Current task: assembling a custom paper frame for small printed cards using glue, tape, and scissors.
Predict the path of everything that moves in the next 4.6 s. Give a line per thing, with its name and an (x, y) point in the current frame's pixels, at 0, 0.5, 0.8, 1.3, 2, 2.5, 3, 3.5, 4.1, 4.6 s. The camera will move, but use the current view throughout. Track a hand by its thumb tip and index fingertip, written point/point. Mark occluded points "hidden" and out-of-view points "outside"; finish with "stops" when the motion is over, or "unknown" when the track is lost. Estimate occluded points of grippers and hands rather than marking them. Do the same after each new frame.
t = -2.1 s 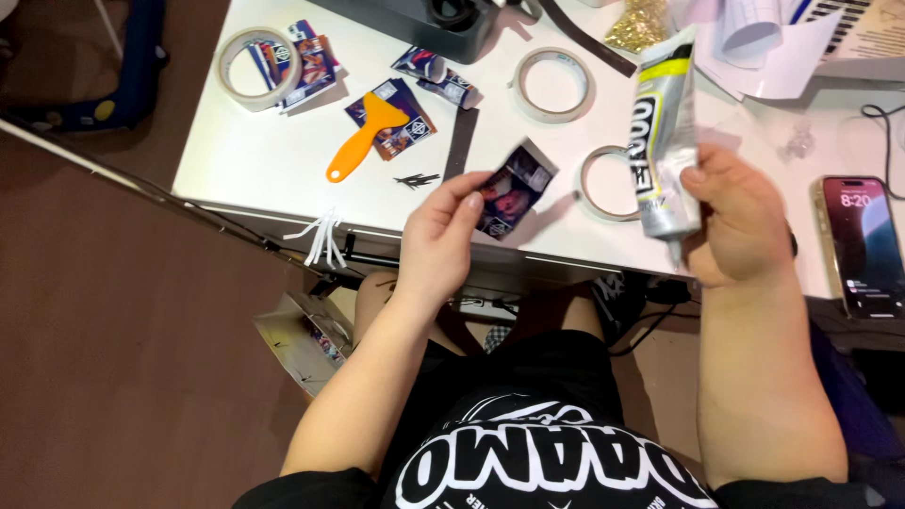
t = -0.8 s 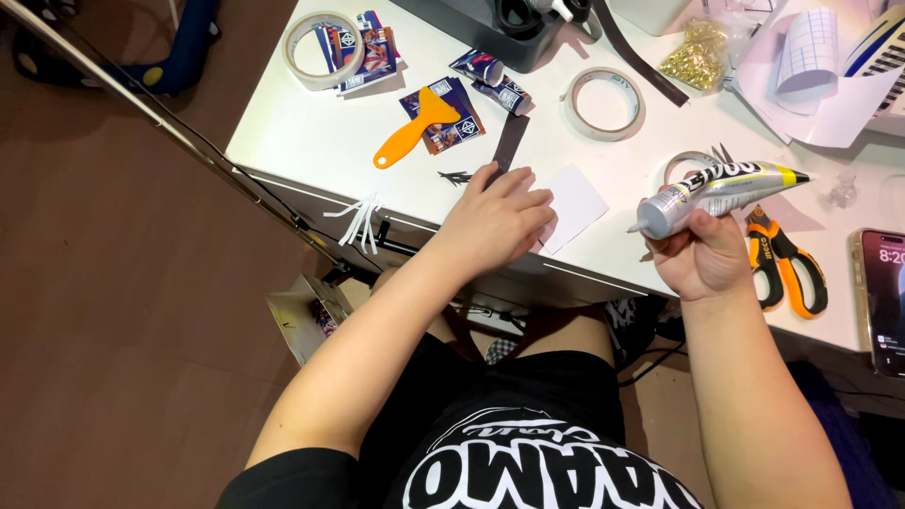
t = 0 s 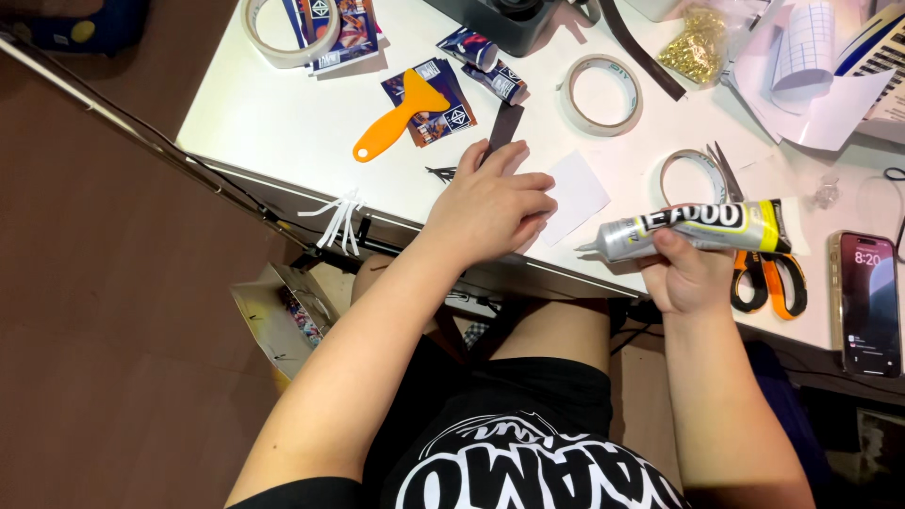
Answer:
silver E7000 glue tube: (693, 228) (674, 211) (667, 215) (665, 221) (664, 222) (658, 223) (654, 218) (657, 217) (662, 210) (668, 208)
right hand: (655, 230)/(689, 204) (627, 208)/(671, 166) (630, 215)/(673, 165) (623, 221)/(666, 186) (622, 226)/(656, 208) (614, 228)/(632, 208) (610, 223)/(628, 208) (617, 225)/(636, 201) (619, 214)/(643, 205) (626, 211)/(658, 193)

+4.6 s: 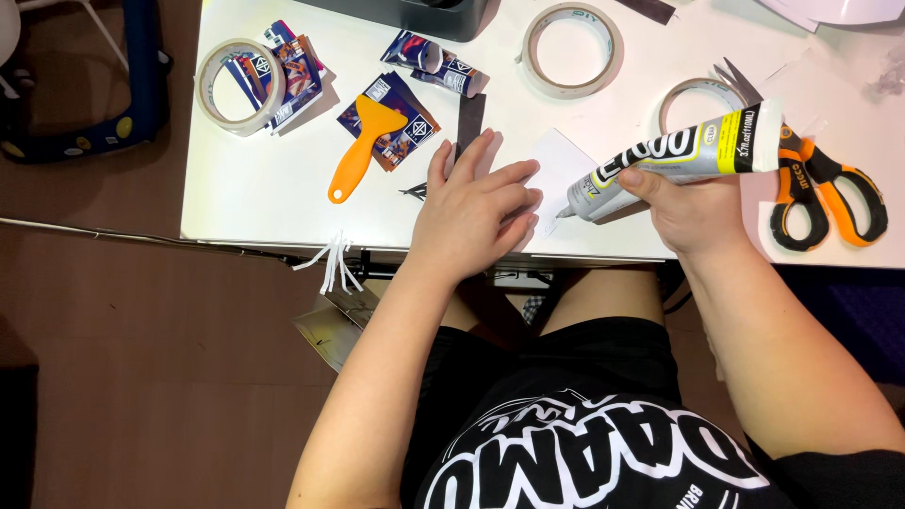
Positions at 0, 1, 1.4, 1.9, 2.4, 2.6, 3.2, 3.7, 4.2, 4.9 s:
silver E7000 glue tube: (676, 157) (680, 152) (682, 148) (684, 144) (686, 143) (687, 143) (697, 139) (698, 141) (699, 137) (706, 129)
right hand: (628, 172)/(662, 141) (635, 167)/(664, 145) (636, 165)/(661, 144) (639, 158)/(671, 131) (641, 161)/(669, 138) (642, 157)/(672, 131) (652, 147)/(685, 120) (651, 152)/(675, 139) (654, 146)/(684, 125) (661, 135)/(689, 111)

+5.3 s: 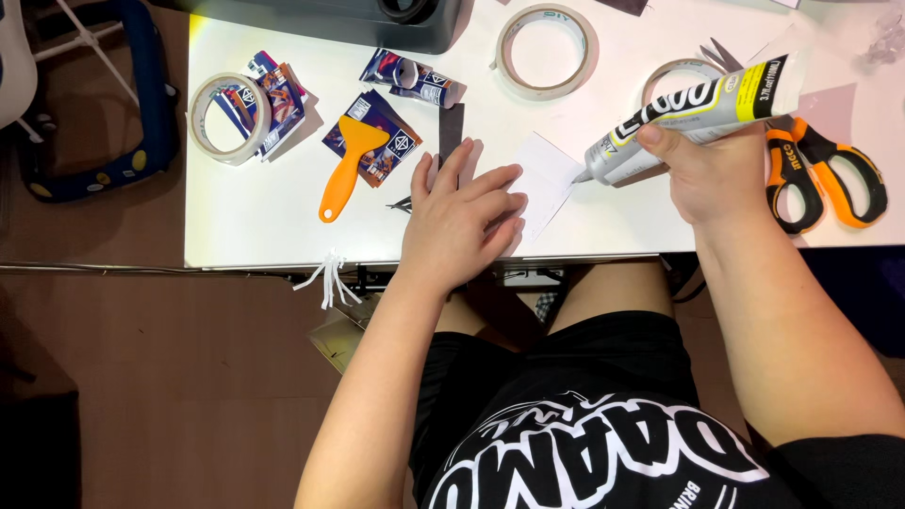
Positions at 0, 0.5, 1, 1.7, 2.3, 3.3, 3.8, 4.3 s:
silver E7000 glue tube: (692, 115) (696, 113) (704, 110) (725, 107) (644, 152) (677, 117) (652, 135) (695, 101)
right hand: (644, 124)/(676, 98) (652, 121)/(681, 94) (658, 115)/(687, 97) (681, 108)/(714, 86) (596, 172)/(622, 127) (629, 129)/(665, 98) (604, 155)/(627, 125) (640, 116)/(664, 97)

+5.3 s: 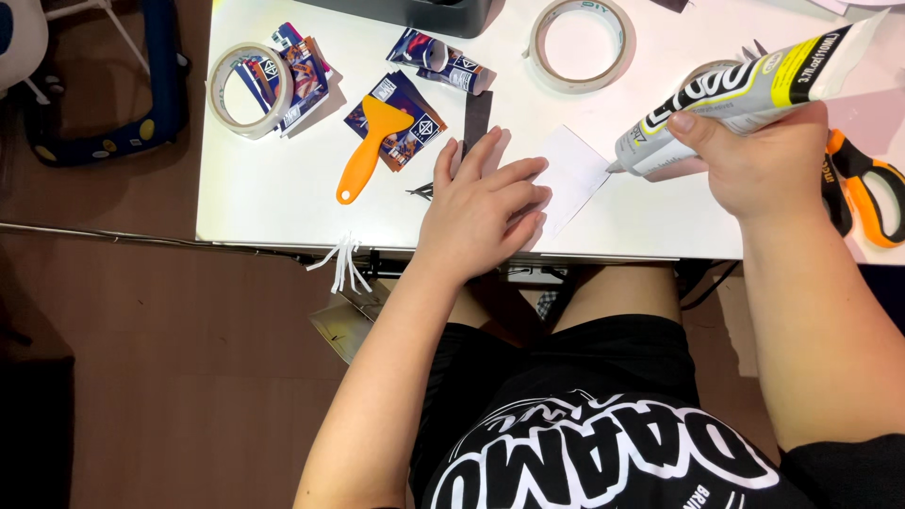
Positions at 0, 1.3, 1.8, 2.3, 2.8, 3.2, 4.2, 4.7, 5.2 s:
silver E7000 glue tube: (742, 99) (704, 180) (753, 162) (741, 155) (761, 161) (801, 117) (831, 219) outside (757, 126)
left hand: (535, 212)/(540, 198) (535, 212)/(541, 196) (537, 211)/(536, 202) (535, 209)/(535, 201) (536, 210)/(535, 202) (533, 202)/(542, 194) (503, 180)/(513, 161) (463, 185)/(515, 177) (470, 233)/(478, 212)
right hand: (674, 114)/(701, 97) (637, 170)/(656, 149) (695, 155)/(721, 136) (683, 156)/(721, 132) (694, 154)/(730, 129) (772, 106)/(776, 78) (834, 197)/(841, 150) outside (754, 115)/(775, 66)

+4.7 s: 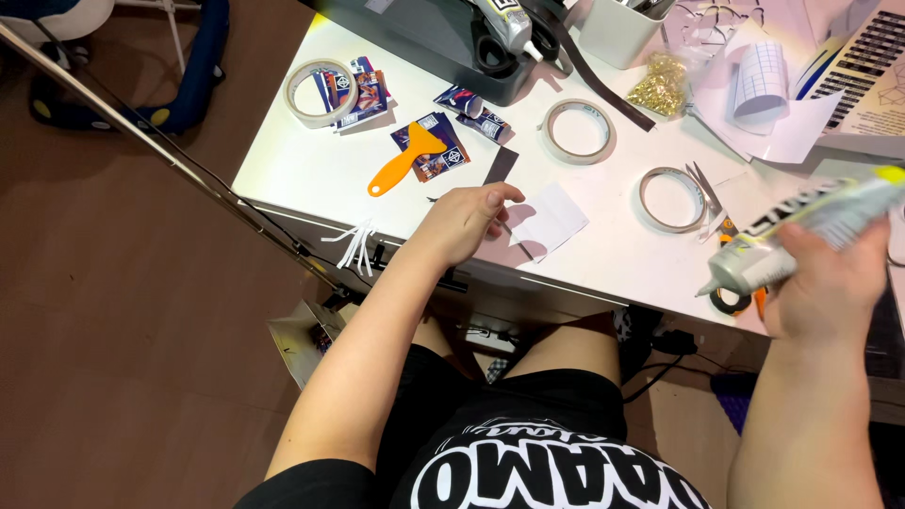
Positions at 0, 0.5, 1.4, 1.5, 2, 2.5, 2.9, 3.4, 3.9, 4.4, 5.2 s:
silver E7000 glue tube: (799, 233) (695, 211) (687, 196) stops
long black strip: (499, 170) (499, 170) (486, 210) (489, 217) (493, 223) (487, 218) (478, 214) (471, 212) (476, 211) (469, 211) (477, 211)
orange and black scissors: (730, 240) (730, 240) (730, 240) (730, 240) (730, 240) (730, 240) (730, 240) (730, 240) (730, 240) (718, 248) (800, 220)
left hand: (494, 185)/(521, 205) (487, 227)/(493, 217) (457, 265)/(463, 266) (458, 279)/(467, 278) (456, 281)/(451, 265) (466, 269)/(467, 263) (454, 260)/(460, 261) (441, 254)/(448, 267) (444, 255)/(438, 268) (431, 254)/(438, 259) (438, 254)/(440, 259)
right hand: (789, 227)/(843, 187) (694, 200)/(709, 175) (547, 281)/(546, 265) (498, 300)/(493, 282) (489, 284)/(487, 282) (492, 282)/(493, 268) (517, 293)/(511, 284) (538, 321)/(532, 309) (643, 315)/(645, 304) (737, 277)/(756, 256) (809, 262)/(822, 245)

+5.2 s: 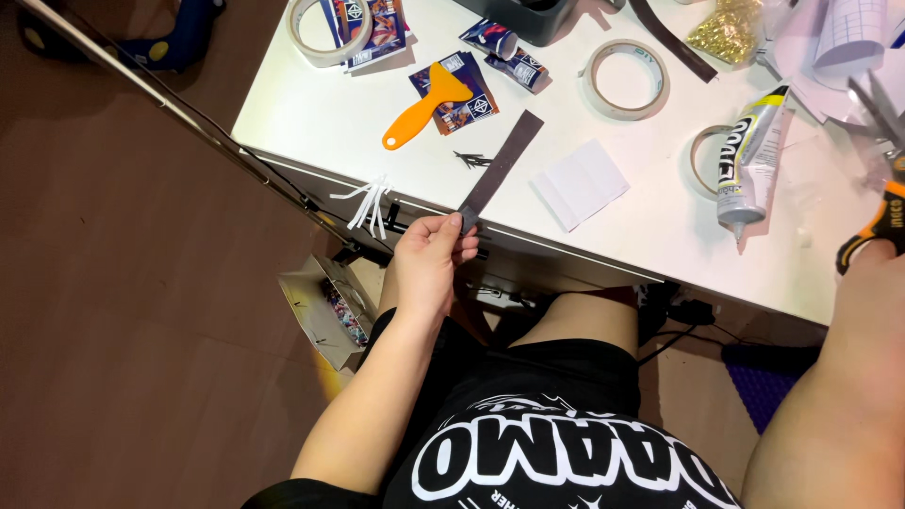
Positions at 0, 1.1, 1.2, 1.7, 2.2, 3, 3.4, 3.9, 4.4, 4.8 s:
orange and black scissors: (891, 198) (554, 297) (550, 292) (535, 276) (533, 277) (555, 319) (558, 331) (564, 336) (562, 335) (557, 342)
small black strip piece: hidden hidden hidden hidden (460, 208) (446, 224) (447, 225) (466, 230) (473, 239) (477, 247)
left hand: (456, 216)/(458, 221) (445, 206)/(454, 215) (443, 205)/(455, 215) (445, 203)/(455, 215) (445, 202)/(455, 214) (421, 206)/(438, 218) (451, 229)/(451, 214) (461, 233)/(476, 231) (467, 242)/(480, 242) (473, 252)/(482, 262)
right hand: (869, 241)/(887, 222) (578, 328)/(546, 288) (572, 322)/(541, 284) (546, 303)/(524, 266) (541, 305)/(522, 268) (585, 361)/(533, 305) (596, 368)/(536, 333) (613, 369)/(540, 338) (613, 368)/(540, 339) (601, 379)/(541, 349)

